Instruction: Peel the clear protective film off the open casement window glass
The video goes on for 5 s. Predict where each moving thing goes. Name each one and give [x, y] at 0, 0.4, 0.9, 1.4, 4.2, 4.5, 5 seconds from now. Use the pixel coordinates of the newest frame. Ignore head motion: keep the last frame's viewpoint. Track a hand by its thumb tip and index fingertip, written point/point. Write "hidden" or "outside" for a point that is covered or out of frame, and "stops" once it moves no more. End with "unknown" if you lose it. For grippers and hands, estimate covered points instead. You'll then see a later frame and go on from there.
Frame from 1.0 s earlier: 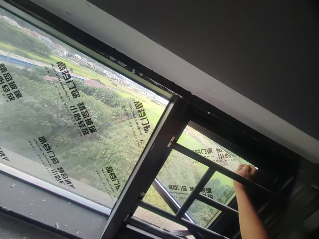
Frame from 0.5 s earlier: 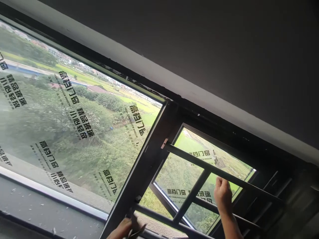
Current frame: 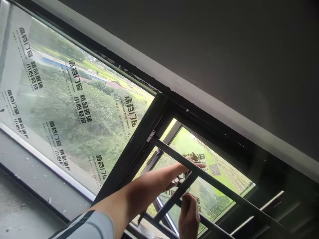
clear printed protective film: [195, 186] [195, 186] [191, 189] [185, 191] [167, 193] [171, 190] [171, 198]
bunch of crumpled tape scraps: hidden [199, 170] [201, 173] [183, 183] [135, 225] [142, 219] [143, 223]
dark-framed casement window sash: [202, 185] [202, 185] [202, 183] [198, 183] [196, 185] stops
right hand: [187, 197]/[186, 195] [208, 175]/[206, 175] [216, 167]/[216, 165] [215, 166]/[215, 166] [216, 174]/[217, 176] [218, 182]/[216, 182] unknown

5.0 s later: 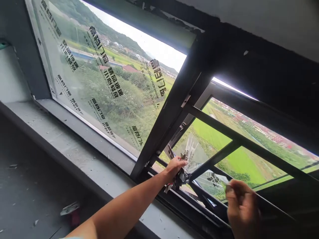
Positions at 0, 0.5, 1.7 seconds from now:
clear printed protective film: [197, 166] [193, 165] [190, 152]
bunch of crumpled tape scraps: [179, 177] [177, 184] [182, 159]
left hand: [189, 162]/[185, 161] [184, 164]/[184, 166] [192, 158]/[183, 137]

